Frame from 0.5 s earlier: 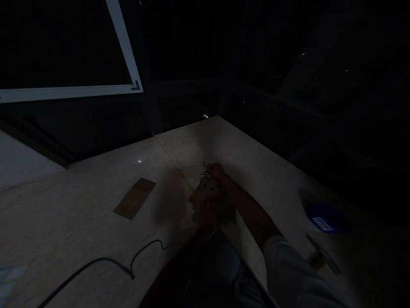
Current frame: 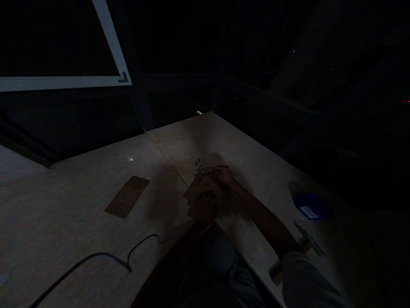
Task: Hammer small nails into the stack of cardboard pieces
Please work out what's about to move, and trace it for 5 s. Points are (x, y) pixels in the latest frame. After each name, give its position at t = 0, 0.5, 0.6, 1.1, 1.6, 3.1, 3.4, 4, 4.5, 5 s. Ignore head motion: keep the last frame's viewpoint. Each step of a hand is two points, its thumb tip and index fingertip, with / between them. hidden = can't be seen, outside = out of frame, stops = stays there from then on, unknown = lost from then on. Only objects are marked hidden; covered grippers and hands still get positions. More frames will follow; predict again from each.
stack of brown cardboard pieces: (206, 194) (207, 195) (207, 195) (205, 194) (206, 193) (218, 198) (230, 208) (253, 219) (260, 224) (272, 227)
left hand: (216, 205)/(217, 196) (216, 204)/(216, 197) (216, 204)/(216, 196) (216, 205)/(217, 196) (216, 205)/(217, 196) (197, 196)/(198, 194) (206, 207)/(209, 203) (225, 220)/(228, 216) (230, 224)/(234, 216) (240, 221)/(237, 216)
right hand: (210, 170)/(210, 174) (207, 185)/(202, 186) (208, 185)/(202, 185) (200, 165)/(200, 162) (210, 165)/(210, 161) (222, 205)/(220, 198) unknown

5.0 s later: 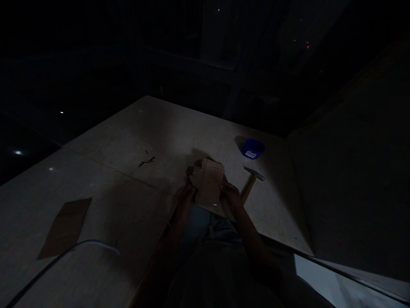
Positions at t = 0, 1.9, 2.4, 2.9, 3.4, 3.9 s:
stack of brown cardboard pieces: (208, 181) (227, 171) stops
taped brown cardboard piece: (209, 184) (191, 183) (211, 185) (212, 189) stops
left hand: (195, 189)/(195, 186) (196, 196)/(196, 192) (201, 190)/(194, 185) (206, 200)/(199, 193) (190, 189)/(188, 188) (192, 191)/(186, 188)
right hand: (220, 186)/(219, 184) (193, 211)/(187, 195) (212, 190)/(213, 180) (220, 185)/(218, 181) (224, 187)/(223, 185) (224, 190)/(224, 187)

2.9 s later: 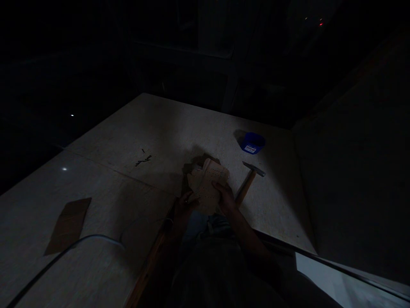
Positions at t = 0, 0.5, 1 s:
left hand: (200, 198)/(194, 191) (183, 188)/(182, 187) (185, 190)/(180, 186)
right hand: (214, 183)/(213, 178) (219, 185)/(218, 182) (219, 188)/(220, 185)

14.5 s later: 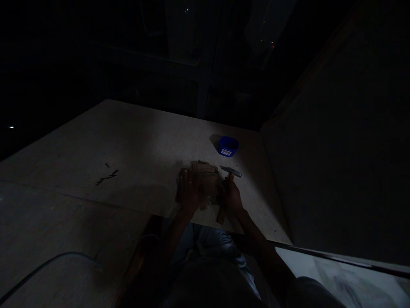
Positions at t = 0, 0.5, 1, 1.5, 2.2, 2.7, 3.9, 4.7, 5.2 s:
stack of brown cardboard pieces: (202, 183) (201, 182) (199, 182) (200, 182) (200, 182) (200, 182) (200, 185) (213, 187) (212, 192)
taped brown cardboard piece: (201, 187) (201, 188) (199, 186) (201, 184) (193, 188) (198, 187) (201, 189) (214, 191) (210, 196)
hammer with wooden handle: (227, 190) (227, 190) (227, 190) (227, 190) (227, 190) (227, 190) (227, 190) (253, 201) (216, 196)
left hand: (202, 186)/(199, 176) (213, 194)/(210, 179) (215, 194)/(210, 178) (186, 187)/(182, 179) (178, 186)/(177, 183) (200, 189)/(202, 179) (181, 181)/(178, 175) (194, 179)/(191, 173) (115, 184)/(109, 179)
right hand: (221, 185)/(222, 179) (228, 191)/(227, 189) (224, 189)/(223, 184) (220, 185)/(220, 180) (212, 184)/(212, 180) (209, 187)/(206, 182) (227, 191)/(229, 189) (251, 198)/(244, 193) unknown

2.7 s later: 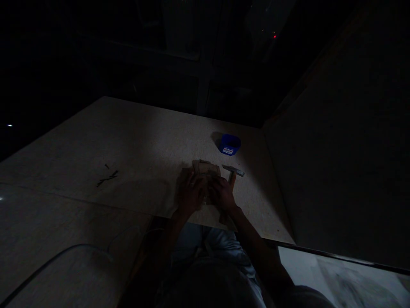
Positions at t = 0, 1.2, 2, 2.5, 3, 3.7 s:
stack of brown cardboard pieces: (201, 182) (202, 185) (215, 188) (214, 193) stops
taped brown cardboard piece: (200, 188) (203, 190) (216, 192) (213, 197) stops
hammer with wooden handle: (230, 188) (230, 188) (256, 202) (219, 198) (180, 193) (141, 199)
left hand: (202, 190)/(204, 180) (182, 181)/(179, 175) (195, 179)/(192, 172) (115, 185)/(108, 181) (103, 188)/(99, 182) (91, 198)/(91, 190)
right hand: (211, 187)/(208, 182) (229, 191)/(231, 189) (254, 199)/(247, 193) unknown

